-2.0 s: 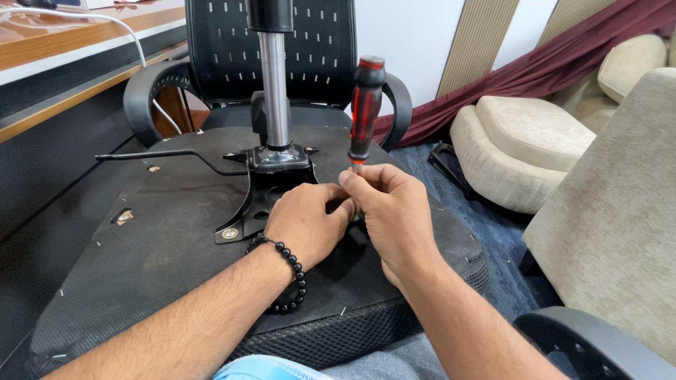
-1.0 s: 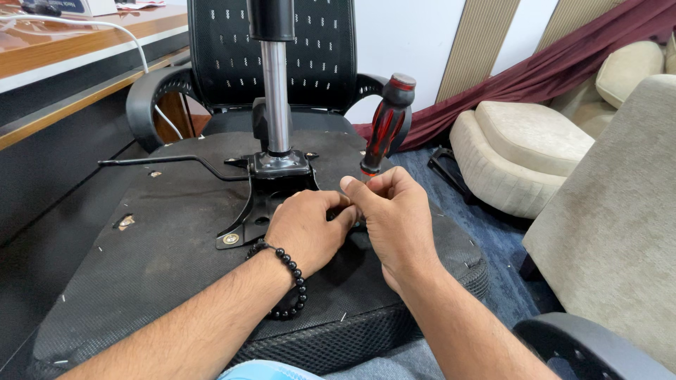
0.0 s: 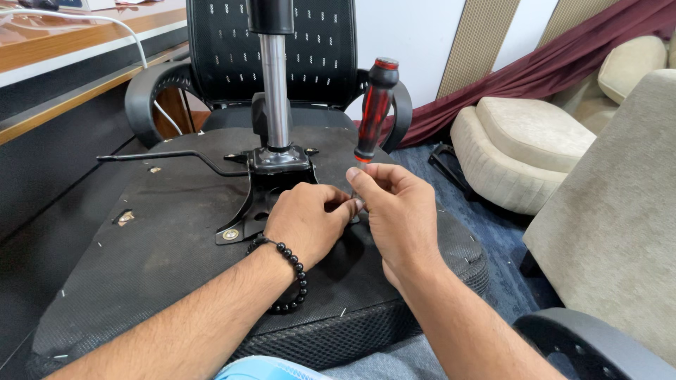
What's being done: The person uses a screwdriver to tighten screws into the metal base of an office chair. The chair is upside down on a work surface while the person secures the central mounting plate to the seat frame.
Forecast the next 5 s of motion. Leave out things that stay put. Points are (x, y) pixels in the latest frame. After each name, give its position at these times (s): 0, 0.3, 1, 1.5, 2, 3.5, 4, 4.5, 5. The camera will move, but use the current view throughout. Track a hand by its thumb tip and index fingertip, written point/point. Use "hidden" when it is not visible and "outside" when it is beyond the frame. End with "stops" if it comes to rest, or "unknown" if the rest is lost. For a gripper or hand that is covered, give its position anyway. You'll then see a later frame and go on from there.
red and black screwdriver: (371, 129) (363, 129) (385, 134) (398, 140) (376, 140) (364, 128) (372, 132) (369, 126) (363, 126)
right hand: (354, 174)/(356, 174) (350, 175)/(350, 172) (360, 166)/(365, 165) (368, 156)/(366, 162) (348, 175)/(368, 172) (355, 170)/(345, 166) (347, 177)/(360, 174) (349, 172)/(343, 173) (358, 177)/(345, 172)

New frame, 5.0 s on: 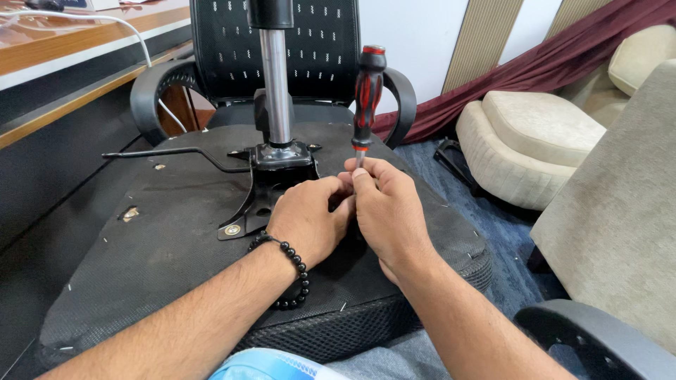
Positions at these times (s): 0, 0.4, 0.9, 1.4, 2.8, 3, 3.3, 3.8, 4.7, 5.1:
red and black screwdriver: (363, 120) (375, 123) (360, 124) (382, 122) (366, 123) (363, 125) (367, 125) (369, 123) (381, 128) (371, 125)
right hand: (359, 172)/(346, 167) (355, 168)/(361, 167) (344, 165)/(351, 167) (362, 160)/(348, 167) (351, 167)/(346, 173) (349, 167)/(340, 174) (348, 170)/(355, 178) (352, 167)/(347, 171) (353, 166)/(356, 174) (357, 170)/(346, 167)

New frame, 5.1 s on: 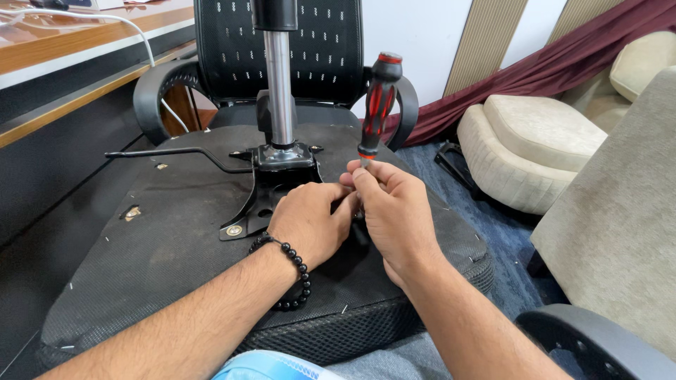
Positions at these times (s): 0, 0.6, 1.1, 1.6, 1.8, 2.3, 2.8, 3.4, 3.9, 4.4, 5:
red and black screwdriver: (374, 127) (381, 130) (341, 127) (368, 125) (372, 123) (392, 130) (362, 124) (357, 123) (371, 124) (380, 126) (367, 124)
right hand: (359, 172)/(347, 168) (361, 171)/(349, 169) (346, 176)/(334, 171) (351, 168)/(346, 166) (358, 167)/(342, 169) (361, 170)/(358, 162) (348, 171)/(355, 175) stops

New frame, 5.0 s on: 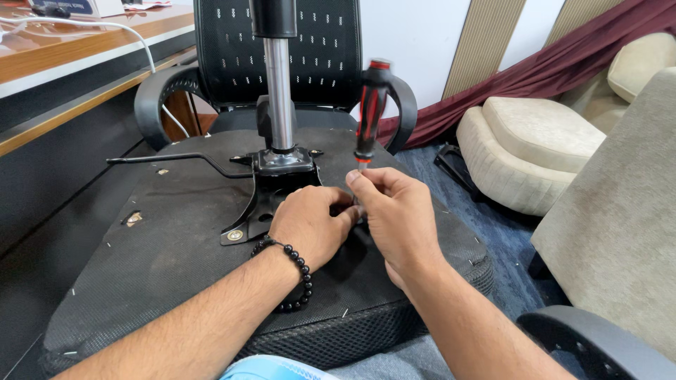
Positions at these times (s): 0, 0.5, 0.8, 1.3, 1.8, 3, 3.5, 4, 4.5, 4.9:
red and black screwdriver: (368, 130) (375, 129) (377, 131) (382, 131) (376, 130) (375, 129) (361, 130) (364, 131) (393, 140) (364, 131)
right hand: (353, 176)/(346, 177) (355, 174)/(364, 175) (359, 172)/(360, 174) (362, 174)/(356, 173) (368, 169)/(351, 171) (365, 171)/(349, 171) (352, 174)/(350, 180) (355, 176)/(344, 173) (355, 172)/(373, 186) (352, 176)/(342, 184)

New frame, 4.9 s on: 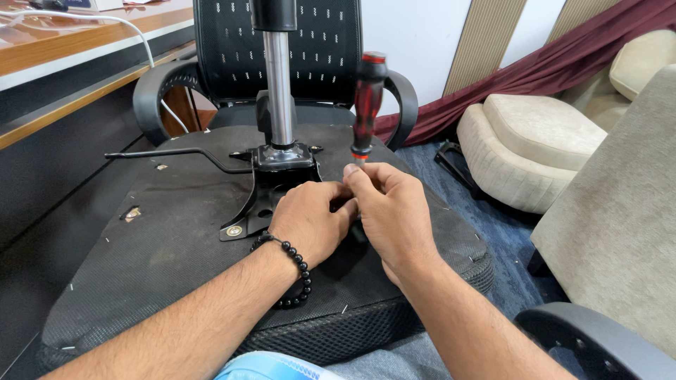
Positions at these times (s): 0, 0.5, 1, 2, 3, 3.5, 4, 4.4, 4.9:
red and black screwdriver: (363, 127) (376, 127) (375, 125) (378, 125) (367, 124) (372, 127) (376, 128) (370, 126) (364, 125)
right hand: (351, 172)/(341, 180) (355, 171)/(357, 166) (358, 170)/(353, 176) (368, 168)/(353, 166) (364, 171)/(351, 167) (353, 171)/(348, 165) (355, 171)/(356, 173) (355, 174)/(352, 174) (356, 174)/(346, 167)

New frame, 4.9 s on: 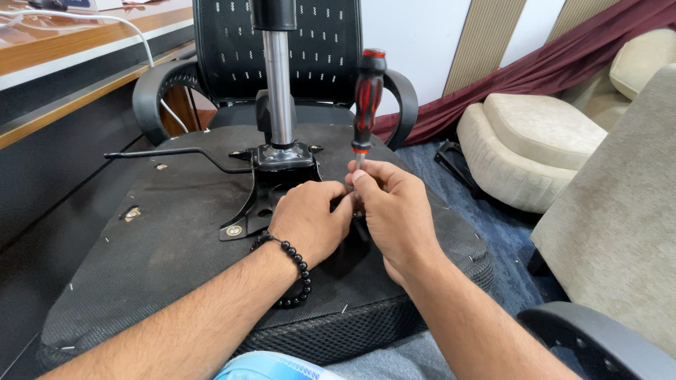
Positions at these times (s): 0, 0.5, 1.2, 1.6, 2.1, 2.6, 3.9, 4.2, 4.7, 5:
red and black screwdriver: (363, 123) (368, 124) (389, 127) (390, 129) (370, 124) (376, 127) (362, 124) (370, 124) (357, 122) (359, 123)
right hand: (355, 173)/(346, 166) (353, 174)/(345, 171) (360, 164)/(347, 179) (362, 170)/(367, 174) (357, 170)/(345, 172) (359, 170)/(354, 174) (354, 170)/(351, 172) (355, 170)/(360, 166) (356, 167)/(347, 172) (352, 169)/(352, 164)

